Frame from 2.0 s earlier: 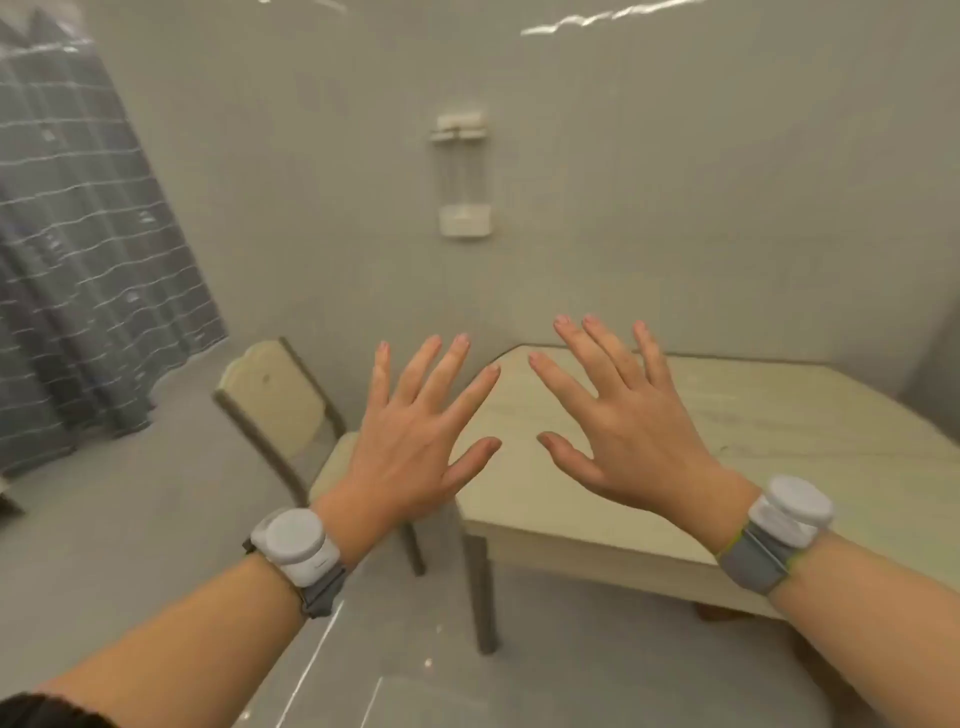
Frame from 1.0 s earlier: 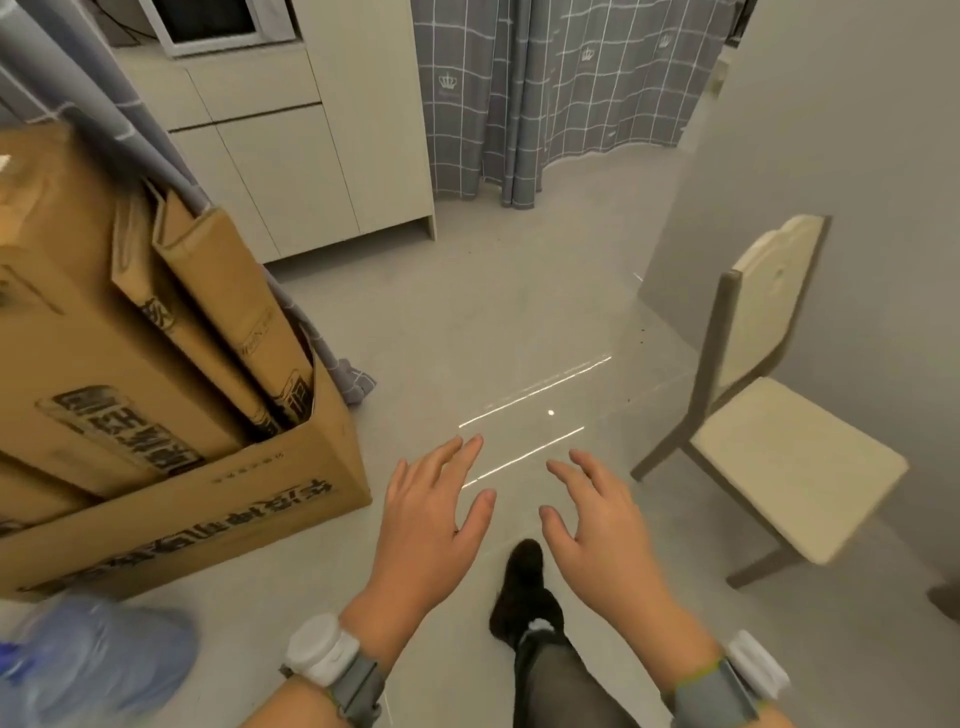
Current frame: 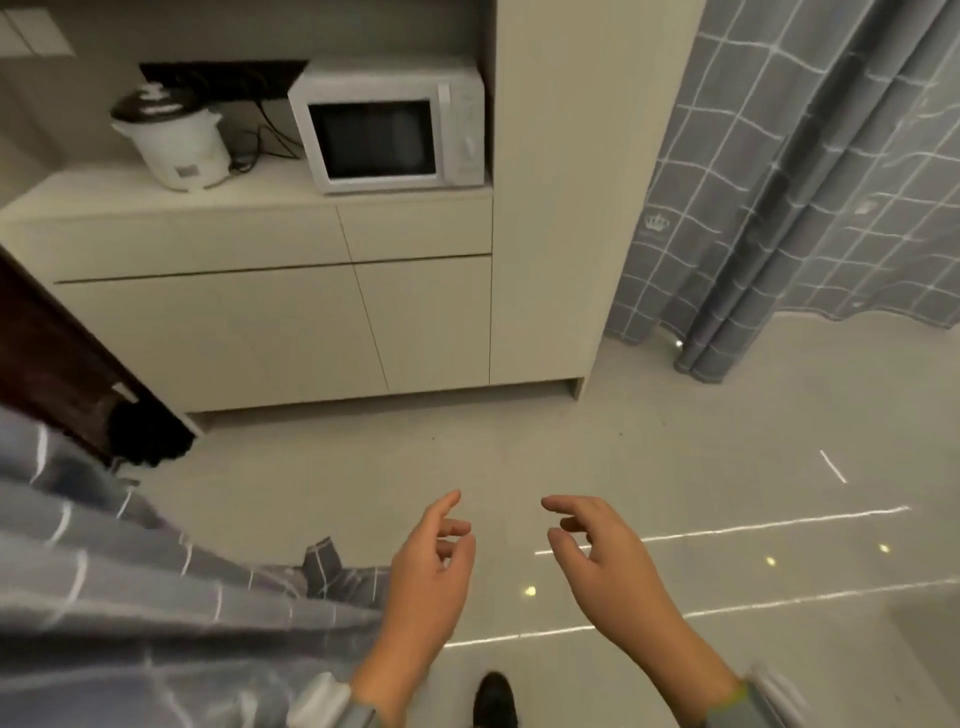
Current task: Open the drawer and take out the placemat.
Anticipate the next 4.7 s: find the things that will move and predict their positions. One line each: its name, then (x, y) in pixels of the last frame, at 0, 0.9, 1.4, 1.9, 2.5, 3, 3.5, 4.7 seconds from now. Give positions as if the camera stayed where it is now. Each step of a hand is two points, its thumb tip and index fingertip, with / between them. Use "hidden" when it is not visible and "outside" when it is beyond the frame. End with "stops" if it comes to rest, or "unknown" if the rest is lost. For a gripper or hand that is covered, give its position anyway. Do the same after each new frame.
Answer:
pink round placemat: hidden hidden hidden hidden (439, 209) (439, 209) (432, 227) (425, 232)
yellow round placemat: hidden hidden hidden hidden hidden (424, 220) (424, 220) (408, 209)
left hand: (465, 533)/(460, 492) (421, 231)/(408, 213) (395, 232)/(386, 200) (397, 227)/(388, 194) (410, 240)/(395, 249) (410, 262)/(393, 271) (384, 255)/(378, 274) (379, 258)/(377, 269)
right hand: (554, 530)/(541, 501) (470, 241)/(466, 248) (474, 253)/(465, 247) (489, 252)/(477, 254) (501, 239)/(487, 249) (488, 249)/(484, 238) (444, 237)/(444, 237) (416, 226)/(419, 233)

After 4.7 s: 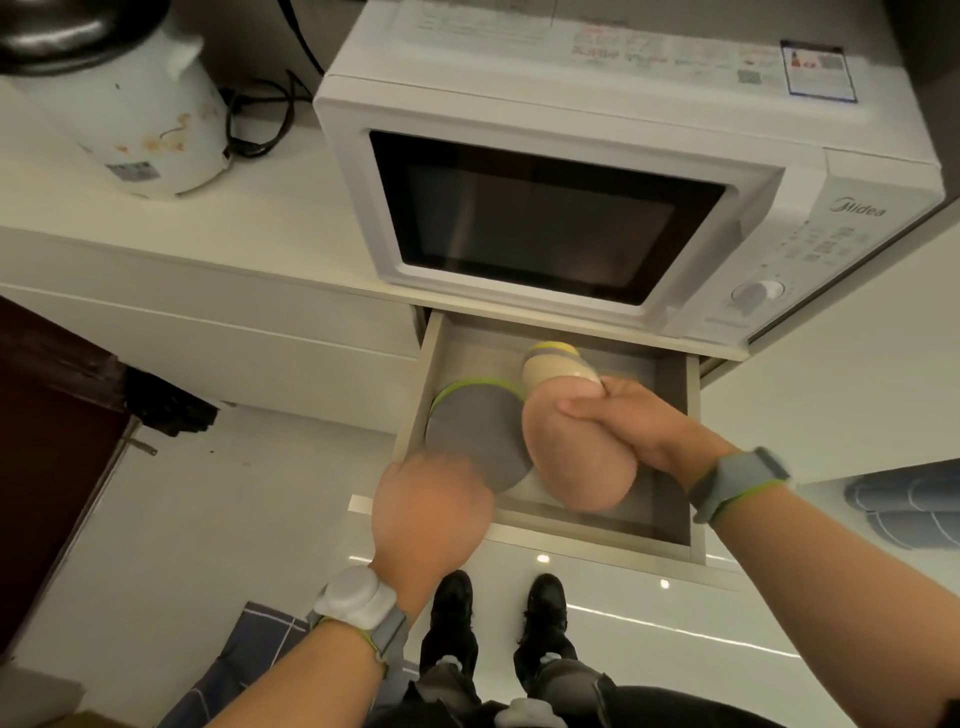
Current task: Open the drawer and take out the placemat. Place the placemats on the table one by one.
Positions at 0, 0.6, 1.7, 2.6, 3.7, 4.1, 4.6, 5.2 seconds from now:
white drawer: (547, 473) (547, 473) (540, 430) (577, 372) (770, 558) hidden hidden hidden
pink round placemat: (578, 443) (499, 430) (673, 424) (712, 498) outside hidden hidden hidden
beige round placemat: (555, 369) (458, 383) (762, 377) (795, 441) outside hidden hidden hidden
gray round placemat: (552, 354) (481, 356) hidden (764, 425) outside hidden hidden hidden
yellow round placemat: (554, 347) (503, 350) (780, 380) (792, 444) outside hidden hidden hidden
gray round placemat: (478, 435) hidden (587, 447) (619, 515) outside hidden hidden hidden
left hand: (469, 482)/(460, 503) (468, 483)/(457, 501) (523, 465)/(497, 448) (509, 379)/(527, 355) outside outside unknown
right hand: (562, 405)/(561, 398) (517, 411)/(531, 392) (707, 413)/(711, 402) (741, 481)/(724, 468) outside unknown

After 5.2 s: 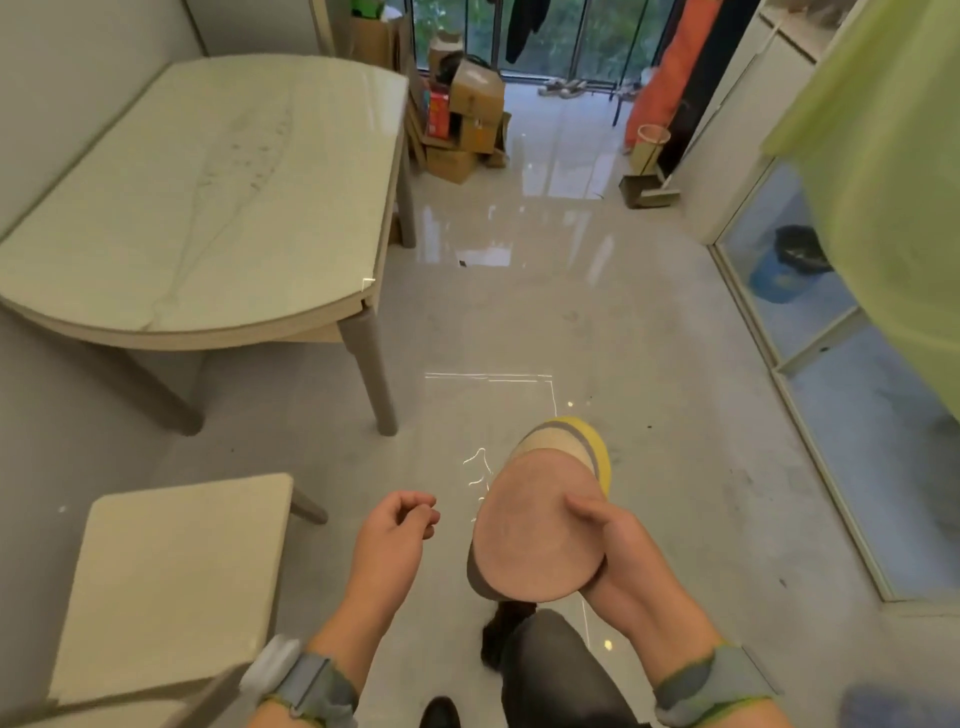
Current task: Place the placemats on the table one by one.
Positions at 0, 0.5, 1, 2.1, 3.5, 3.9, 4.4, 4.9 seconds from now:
pink round placemat: (540, 525) (530, 278) (417, 154) (356, 162) (356, 162) (319, 152) (240, 165) (173, 182)
beige round placemat: (550, 443) (533, 211) (402, 96) (321, 149) (326, 148) (285, 139) (193, 206) (189, 258)
gray round placemat: (567, 431) (542, 225) (413, 115) (319, 164) (332, 173) stops
yellow round placemat: (593, 440) (558, 227) (426, 115) (324, 153) stops
gray round placemat: (477, 575) (504, 339) (413, 211) (374, 204) hidden (367, 199) stops
left hand: (422, 512)/(436, 505) (438, 261)/(447, 256) (358, 167)/(361, 160) (337, 154)/(336, 150) (325, 156)/(329, 158) (270, 144)/(284, 154) (191, 207)/(163, 224) (205, 270)/(193, 289)
right hand: (567, 498)/(554, 496) (544, 241)/(536, 253) (418, 119)/(415, 138) (353, 134)/(354, 143) (353, 133)/(358, 134) (310, 123)/(315, 123) (230, 143)/(233, 148) (166, 160)/(169, 167)

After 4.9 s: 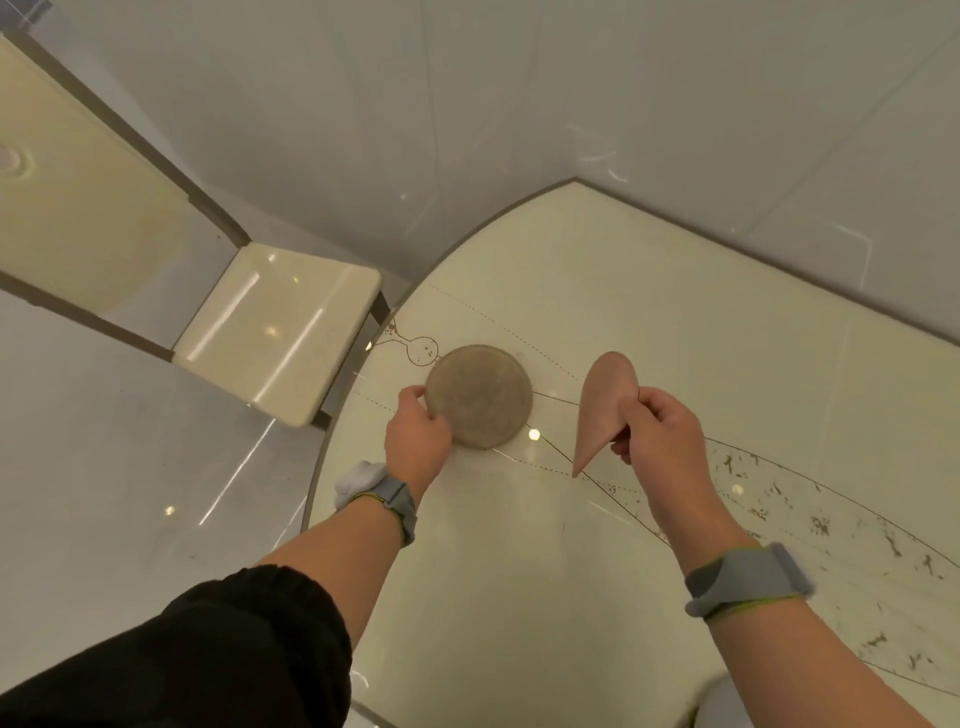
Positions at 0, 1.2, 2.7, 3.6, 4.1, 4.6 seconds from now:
pink round placemat: (605, 405) (660, 293) stops
gray round placemat: (725, 708) (725, 708) outside outside outside outside
yellow round placemat: (802, 704) (802, 704) outside outside outside outside
left hand: (437, 413)/(424, 391) (526, 431)/(490, 361) outside outside outside outside
right hand: (628, 406)/(609, 408) (718, 330)/(726, 321) outside outside outside outside

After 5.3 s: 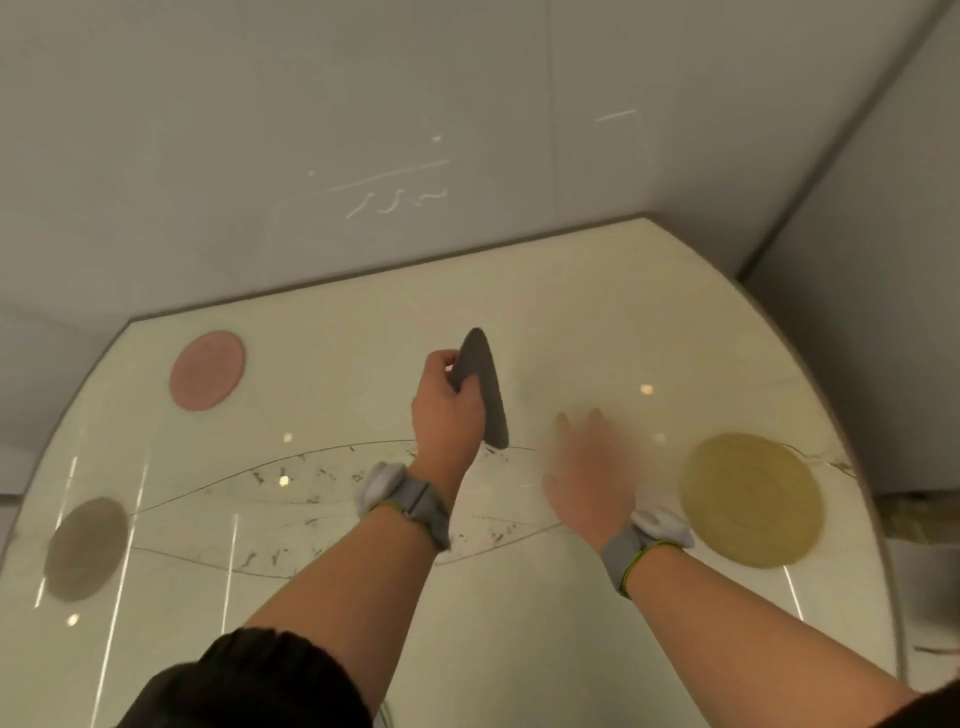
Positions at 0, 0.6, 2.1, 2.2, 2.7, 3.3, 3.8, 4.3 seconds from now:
gray round placemat: (482, 387) (483, 351) (471, 353) stops
gray round placemat: outside outside outside outside outside (438, 724) (424, 727) (316, 718)
green round placemat: (382, 643) (382, 643) (382, 643) (382, 643) (382, 643) (376, 712) (347, 707) (128, 669)
left hand: (467, 378)/(463, 358) (442, 372)/(441, 349) outside outside outside outside/(281, 725) outside/(263, 727) outside/(69, 725)
right hand: (549, 472)/(567, 417) (516, 463)/(559, 403) outside/(392, 703) outside/(376, 717) outside/(390, 726) outside outside outside/(332, 727)

